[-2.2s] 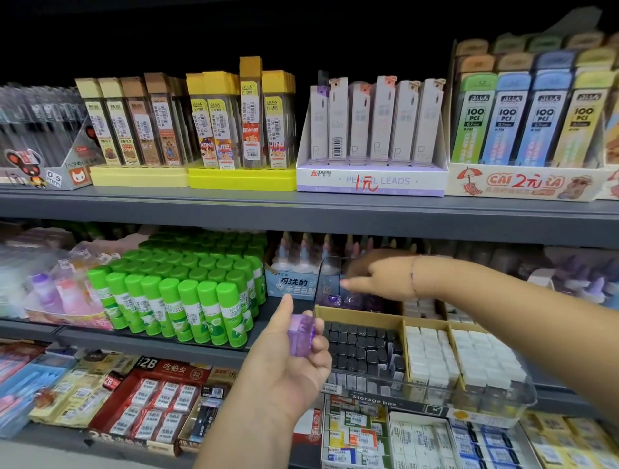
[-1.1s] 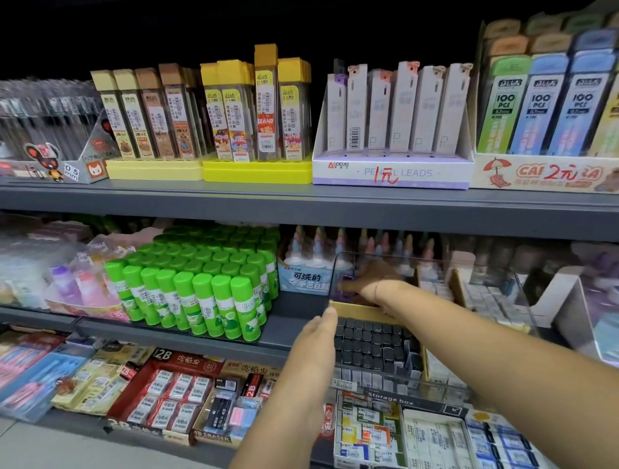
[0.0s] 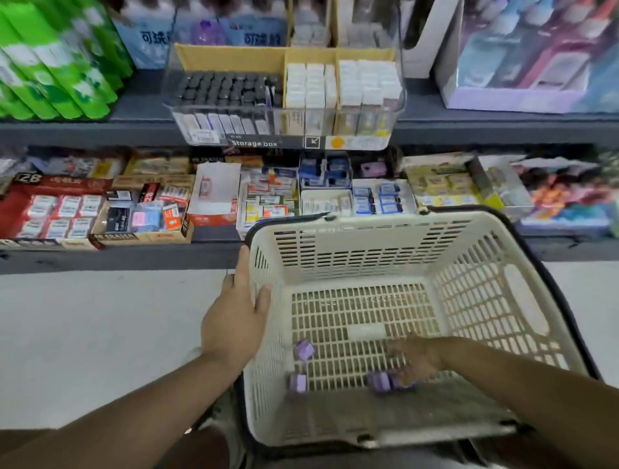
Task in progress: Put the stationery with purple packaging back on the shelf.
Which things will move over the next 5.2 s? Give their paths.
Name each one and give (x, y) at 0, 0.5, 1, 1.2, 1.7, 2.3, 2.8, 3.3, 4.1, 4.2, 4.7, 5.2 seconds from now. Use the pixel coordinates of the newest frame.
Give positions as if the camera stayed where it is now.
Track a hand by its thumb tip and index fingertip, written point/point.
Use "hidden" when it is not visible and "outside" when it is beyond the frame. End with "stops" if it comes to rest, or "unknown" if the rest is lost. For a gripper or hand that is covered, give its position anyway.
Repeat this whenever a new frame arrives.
small purple pencil sharpener: (379, 382) (379, 382) (379, 382) (379, 382) (312, 391) (307, 392) (298, 315) (247, 234) (119, 31) (116, 30) (105, 31) (114, 33)
small purple pencil sharpener: (399, 380) (365, 387) (350, 386) (335, 391) hidden hidden (322, 310) (296, 50) outside outside outside outside
small purple pencil sharpener: hidden hidden hidden (353, 384) (351, 400) (345, 395) (349, 333) hidden hidden hidden (242, 49) (240, 40)
left hand: (264, 280)/(237, 241) (264, 280)/(239, 244) (265, 280)/(240, 245) (265, 280)/(239, 246) (265, 281)/(241, 246) (265, 280)/(240, 245) (275, 250)/(242, 234) (294, 48)/(303, 67) outside outside outside outside/(168, 5)
right hand: (387, 393)/(379, 353) (354, 400)/(352, 389) (350, 405)/(329, 366) (340, 402)/(325, 369) (315, 402)/(316, 391) (304, 393)/(317, 386) (297, 328)/(304, 323) (264, 90)/(281, 22) outside outside (231, 19)/(256, 20) outside/(245, 1)

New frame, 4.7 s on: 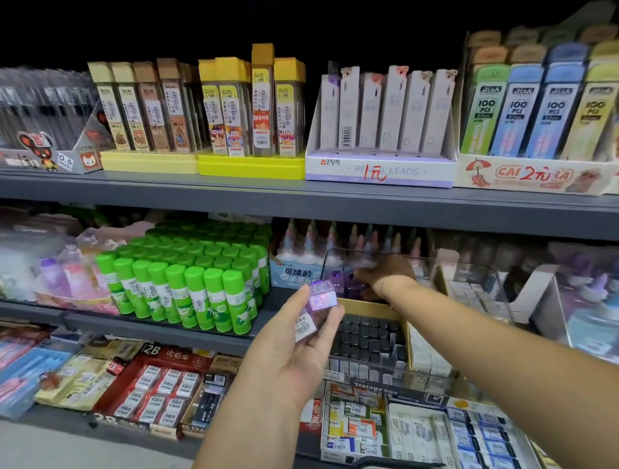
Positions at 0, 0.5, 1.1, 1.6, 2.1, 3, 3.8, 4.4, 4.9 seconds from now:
small purple pencil sharpener: (304, 326) (310, 329) (339, 330) (326, 330) (328, 330) (352, 271) hidden hidden hidden
small purple pencil sharpener: (322, 296) (328, 299) (372, 278) (384, 279) (381, 284) hidden hidden (388, 297) (388, 297)
left hand: (320, 283)/(329, 291) (325, 287)/(341, 299) (350, 298)/(359, 309) (332, 299)/(339, 313) (332, 298)/(340, 312) (307, 283)/(310, 286) (299, 293)/(306, 311) outside outside
right hand: (353, 266)/(368, 262) (361, 259)/(366, 258) (366, 287)/(360, 263) (377, 292)/(381, 272) (379, 283)/(382, 281) (342, 271)/(351, 261) (336, 266)/(337, 288) outside outside

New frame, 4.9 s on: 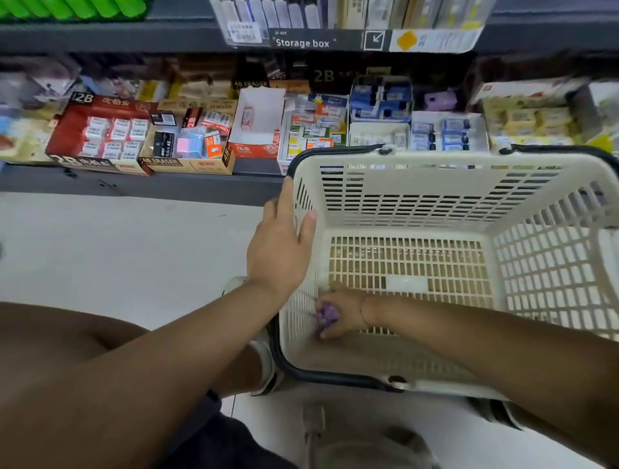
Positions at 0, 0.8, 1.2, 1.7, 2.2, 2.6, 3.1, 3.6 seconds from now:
small purple pencil sharpener: (329, 311) (377, 147) outside outside outside outside outside outside
small purple pencil sharpener: (325, 320) (355, 168) outside outside outside outside outside outside
left hand: (309, 206)/(283, 169) (332, 123)/(338, 141) outside outside outside outside outside outside
right hand: (321, 336)/(316, 307) (361, 190)/(362, 149) outside outside outside outside outside outside

